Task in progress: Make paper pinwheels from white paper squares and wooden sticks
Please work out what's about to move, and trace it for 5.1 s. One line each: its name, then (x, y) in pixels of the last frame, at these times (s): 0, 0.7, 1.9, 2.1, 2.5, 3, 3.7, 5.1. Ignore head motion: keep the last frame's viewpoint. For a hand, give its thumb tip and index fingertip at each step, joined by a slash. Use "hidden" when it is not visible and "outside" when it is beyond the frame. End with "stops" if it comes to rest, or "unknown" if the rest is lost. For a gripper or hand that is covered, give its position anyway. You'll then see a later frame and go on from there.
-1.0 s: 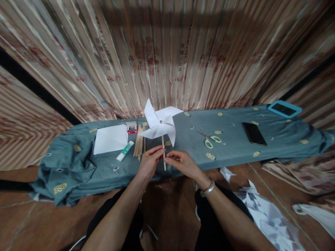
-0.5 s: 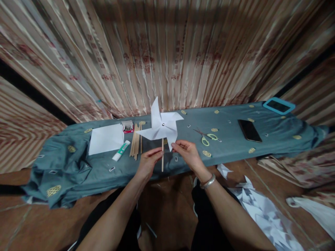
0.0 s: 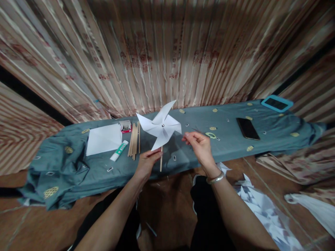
right hand: (184, 134)/(183, 139) (180, 140)/(181, 135) (187, 136)/(189, 131) (183, 138)/(185, 134) (174, 143)/(176, 139) (165, 150)/(166, 149) (185, 137)/(187, 132) (167, 146)/(168, 149)

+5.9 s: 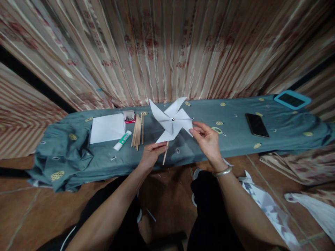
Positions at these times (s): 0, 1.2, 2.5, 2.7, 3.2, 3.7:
white paper pinwheel on a wooden stick: (172, 122) (171, 122) (170, 120) (170, 119) (159, 115) (164, 109)
left hand: (170, 147)/(168, 143) (169, 146)/(167, 142) (169, 145)/(166, 141) (169, 145)/(167, 141) (166, 139)/(164, 137) (165, 137)/(163, 133)
right hand: (190, 130)/(191, 124) (169, 141)/(170, 141) (176, 136)/(176, 137) (171, 139)/(173, 141) (161, 152)/(163, 155) (166, 138)/(167, 145)

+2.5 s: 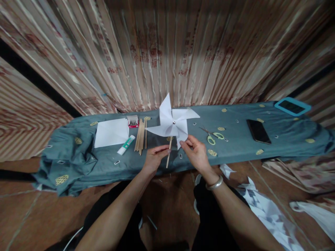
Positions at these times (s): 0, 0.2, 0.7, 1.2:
white paper pinwheel on a wooden stick: (174, 125) (174, 125) (163, 120) (168, 115)
left hand: (173, 150)/(170, 147) (173, 150)/(170, 146) (171, 144)/(168, 142) (169, 142)/(167, 138)
right hand: (180, 142)/(180, 142) (176, 144)/(177, 146) (165, 157)/(167, 160) (170, 143)/(170, 150)

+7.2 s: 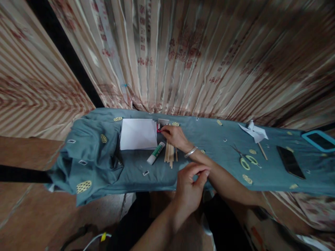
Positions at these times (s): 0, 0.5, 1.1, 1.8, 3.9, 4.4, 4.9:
white paper square: (138, 134) (138, 134) (138, 134) (139, 136) (138, 135) (139, 134) (153, 115)
left hand: (207, 171)/(213, 170) (200, 168)/(206, 166) stops
right hand: (162, 133)/(159, 133) (144, 148)/(146, 146) (145, 141)/(150, 146) (147, 152)/(147, 147) (147, 146)/(149, 147) (144, 145)/(148, 145) (164, 130)/(169, 130)

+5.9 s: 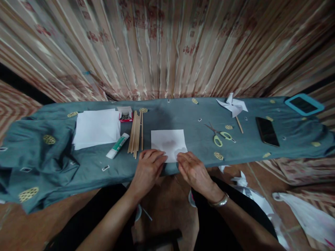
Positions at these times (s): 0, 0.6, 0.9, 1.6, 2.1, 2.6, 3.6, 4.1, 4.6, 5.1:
white paper square: (169, 145) (175, 145) (174, 144) (173, 142) (173, 143) (172, 143) (175, 143) stops
left hand: (161, 162)/(168, 158) (174, 159)/(176, 154) (163, 157)/(163, 145) (174, 170)/(175, 153) (174, 170)/(174, 154) (173, 171)/(174, 154) (171, 169)/(174, 154) (162, 172)/(169, 158) (157, 168)/(160, 156) (160, 167)/(163, 151)
right hand: (180, 163)/(175, 161) (187, 155)/(183, 152) (183, 143)/(181, 139) (180, 139)/(179, 133) (179, 139)/(179, 132) (179, 138)/(179, 132) (195, 151)/(188, 140) (187, 158)/(179, 151) (200, 147)/(200, 138) (189, 148)/(189, 142)

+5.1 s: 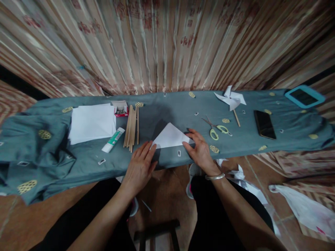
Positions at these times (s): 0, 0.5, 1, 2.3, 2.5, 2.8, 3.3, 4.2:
white paper square: (171, 137) (177, 125) (167, 132) (168, 146) stops
left hand: (155, 160)/(157, 145) (170, 155)/(179, 141) (166, 147)/(169, 146) (153, 156)/(155, 144) (157, 157)/(164, 145) (172, 166)/(176, 151) (173, 167)/(175, 150) (172, 166)/(174, 148)
right hand: (184, 142)/(184, 136) (186, 142)/(183, 142) (182, 152)/(173, 144) (181, 146)/(182, 147) (179, 143)/(180, 145) stops

